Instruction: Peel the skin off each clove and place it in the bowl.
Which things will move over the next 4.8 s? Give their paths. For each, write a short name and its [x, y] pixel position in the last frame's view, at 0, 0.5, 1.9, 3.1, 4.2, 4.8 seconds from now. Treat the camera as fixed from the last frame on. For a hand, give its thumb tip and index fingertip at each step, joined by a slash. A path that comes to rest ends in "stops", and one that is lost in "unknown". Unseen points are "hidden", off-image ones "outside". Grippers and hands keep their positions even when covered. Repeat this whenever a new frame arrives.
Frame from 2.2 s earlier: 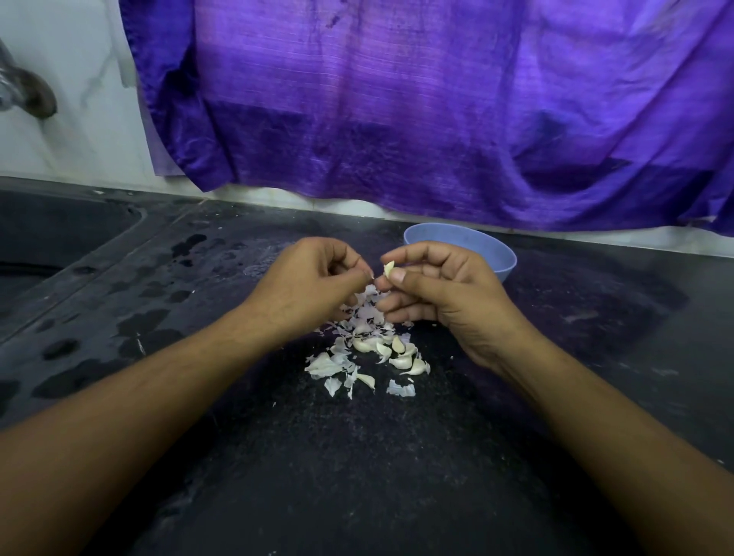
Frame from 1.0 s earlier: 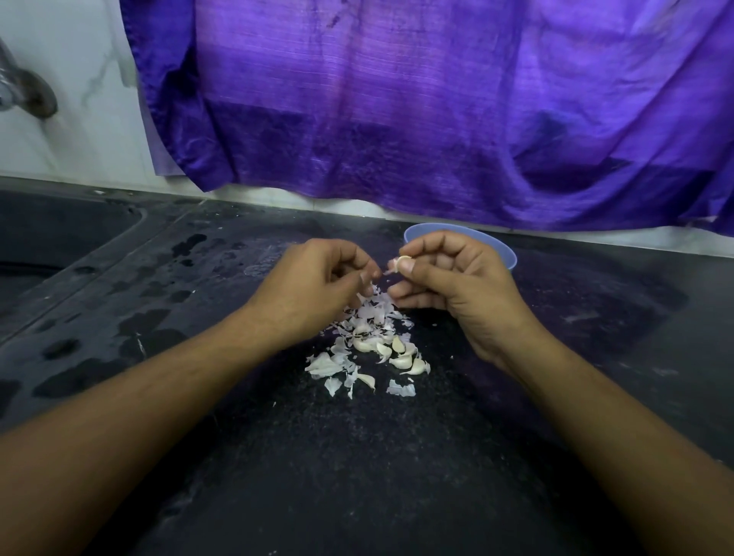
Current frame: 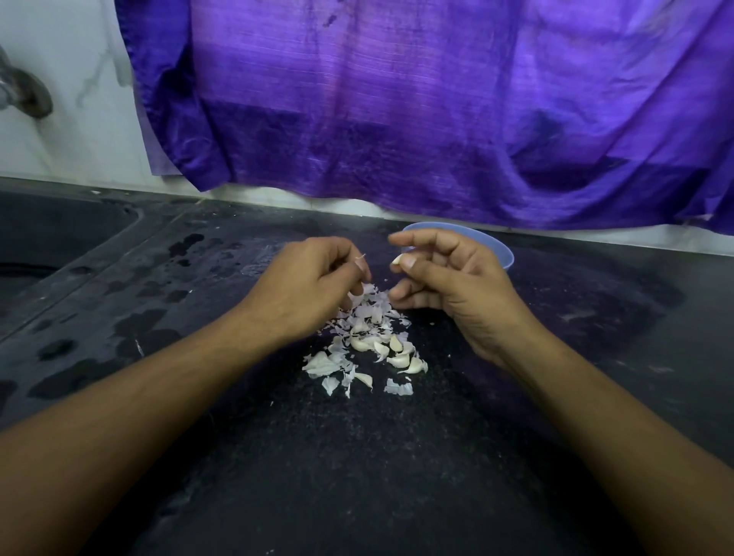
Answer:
small garlic clove: [380, 351] [380, 351] [380, 351] [382, 279] [390, 274] [368, 275]
left hand: [360, 260]/[368, 280] [359, 278]/[368, 280] [369, 288]/[364, 284] [385, 283]/[380, 281] [393, 272]/[386, 276] [376, 266]/[379, 266]
right hand: [404, 262]/[396, 249] [401, 266]/[398, 258] [401, 286]/[407, 285] [384, 287]/[383, 280] [394, 288]/[386, 285] [390, 293]/[387, 291]

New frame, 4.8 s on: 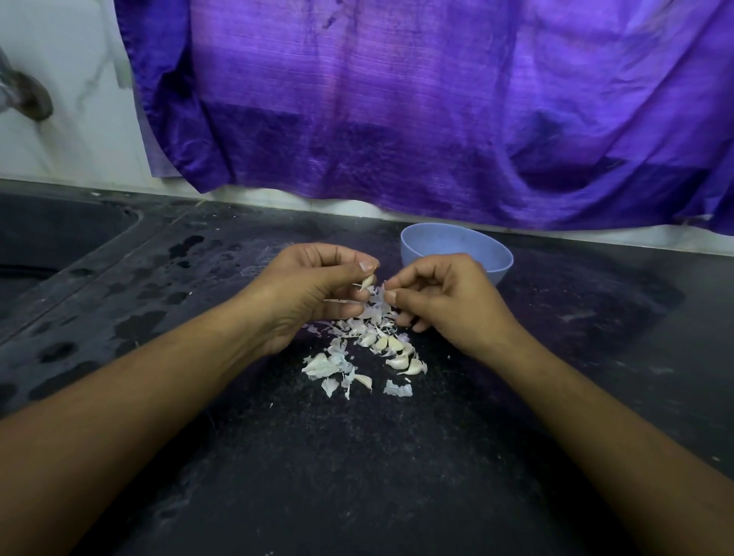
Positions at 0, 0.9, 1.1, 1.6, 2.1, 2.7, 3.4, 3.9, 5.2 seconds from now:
small garlic clove: [367, 276] [373, 280] [376, 277] [386, 282] [391, 279] [395, 272] [377, 248] [381, 258] [385, 272]
left hand: [375, 267]/[378, 267] [376, 262]/[371, 271] [376, 264]/[371, 270] [380, 284]/[378, 282] [390, 284]/[387, 282] [389, 272]/[401, 268] [377, 251]/[386, 247] [377, 258]/[383, 255] [384, 270]/[378, 276]
right hand: [390, 294]/[387, 292] [373, 294]/[379, 288] [376, 288]/[379, 285] [391, 288]/[388, 293] [398, 288]/[396, 290] [395, 286]/[397, 293] [396, 287]/[392, 295] [394, 290]/[406, 297] [391, 278]/[383, 266]

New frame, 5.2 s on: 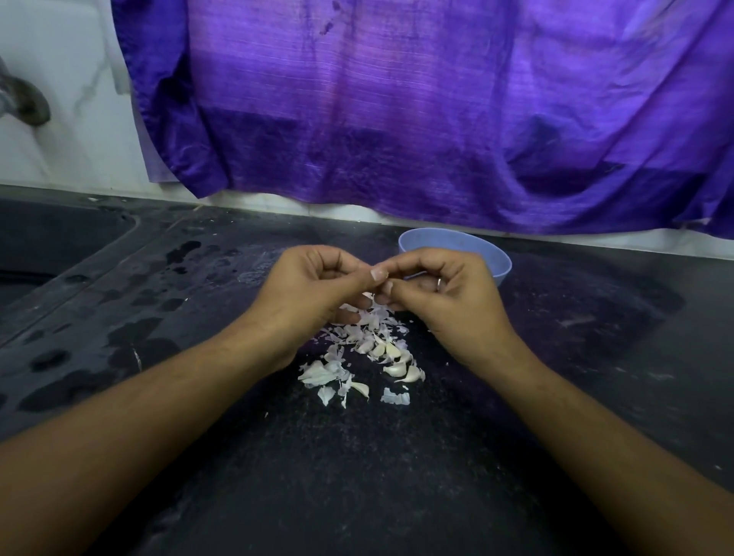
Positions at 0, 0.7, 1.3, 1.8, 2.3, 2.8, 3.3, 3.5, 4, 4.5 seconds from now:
small garlic clove: [382, 279] [385, 280] [380, 286] [387, 264] [382, 276] [381, 283] [382, 286] [378, 288] [386, 264] [382, 279]
left hand: [381, 276]/[375, 282] [379, 277]/[380, 288] [373, 286]/[376, 294] [364, 285]/[362, 298] [368, 280]/[353, 290] [374, 282]/[375, 289] [375, 283]/[377, 287] [374, 282]/[373, 289] [354, 274]/[361, 282] [373, 279]/[372, 285]

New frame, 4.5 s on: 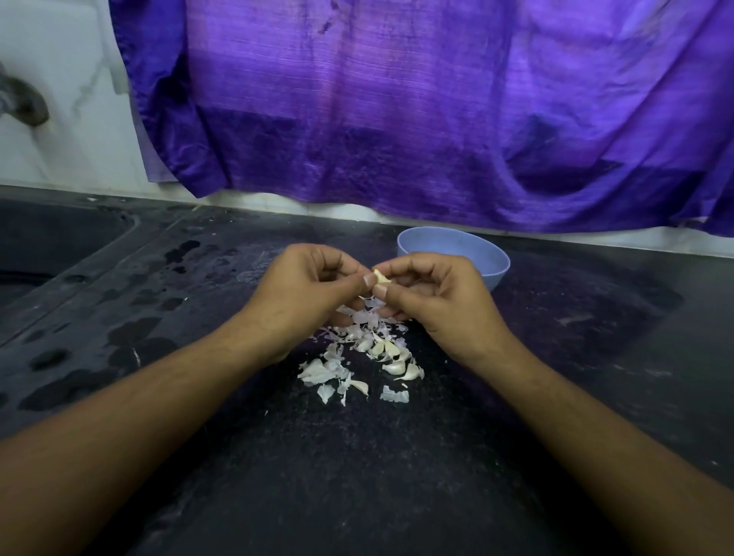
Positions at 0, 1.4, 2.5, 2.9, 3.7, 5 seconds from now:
left hand: [372, 277]/[371, 284] [364, 259]/[365, 280] [361, 277]/[358, 288] [380, 290]/[380, 290] [368, 291]/[360, 306] [377, 284]/[374, 286]

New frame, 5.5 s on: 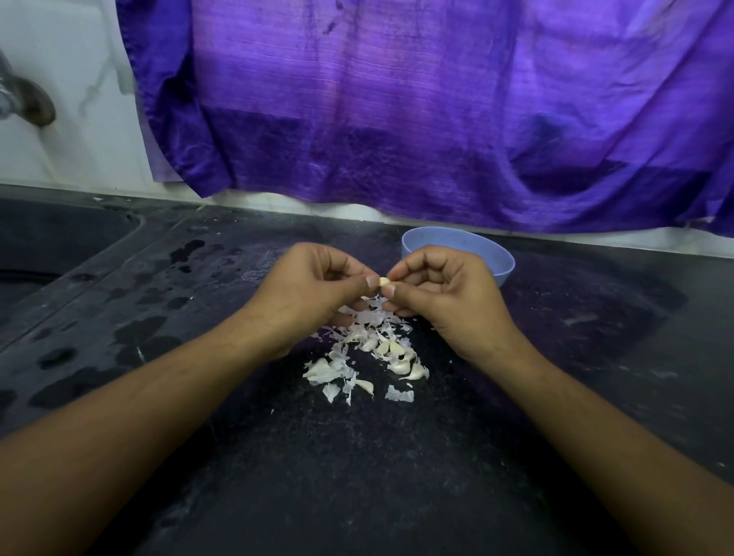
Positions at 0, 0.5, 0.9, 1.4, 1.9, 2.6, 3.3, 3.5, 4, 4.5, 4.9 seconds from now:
small garlic clove: [384, 282] [376, 295] [388, 267] [396, 263] [390, 274] [385, 279] [384, 276] [381, 276] [384, 277] [382, 281] [419, 240]
left hand: [375, 282]/[376, 286] [370, 288]/[365, 294] [364, 284]/[364, 297] [375, 280]/[365, 290] [382, 263]/[373, 283] [378, 278]/[379, 281] [383, 274]/[379, 285] [382, 279]/[375, 284] [377, 276]/[376, 284] [370, 279]/[370, 291] [363, 245]/[349, 297]
right hand: [385, 289]/[392, 279] [381, 297]/[377, 292] [392, 270]/[385, 266] [397, 270]/[389, 265] [395, 284]/[391, 271] [389, 290]/[390, 281] [390, 281]/[385, 275] [383, 294]/[384, 280] [388, 286]/[386, 277] [383, 292]/[381, 287] [421, 246]/[410, 234]

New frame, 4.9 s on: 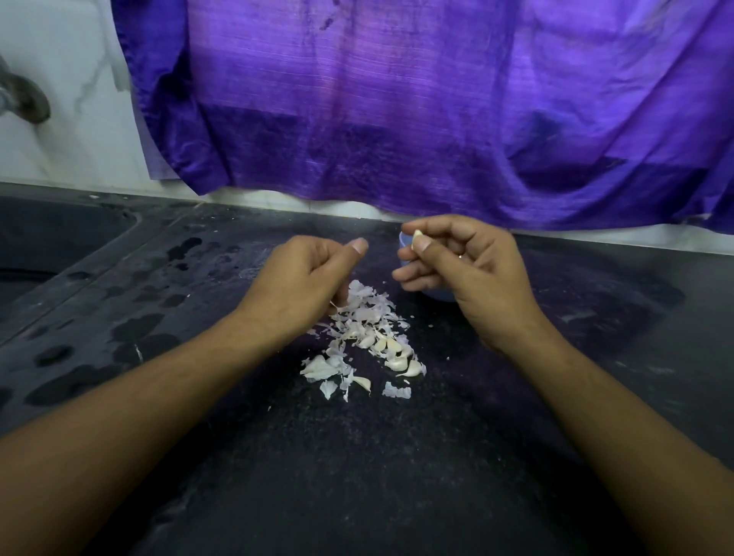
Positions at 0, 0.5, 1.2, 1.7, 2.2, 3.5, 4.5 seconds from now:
small garlic clove: [378, 344] [378, 344] [380, 341] [379, 319] [380, 289] [375, 286] [386, 281]
left hand: [360, 242]/[346, 294] [374, 270]/[379, 271] [386, 345]/[373, 333] [381, 311]/[384, 317] [379, 293]/[372, 286] [367, 292]/[361, 273] [381, 275]/[378, 281]
right hand: [418, 242]/[407, 231] [468, 224]/[464, 218] [465, 236]/[456, 235] [402, 276]/[404, 278] [383, 298]/[385, 282] [377, 295]/[377, 280] [384, 284]/[387, 274]

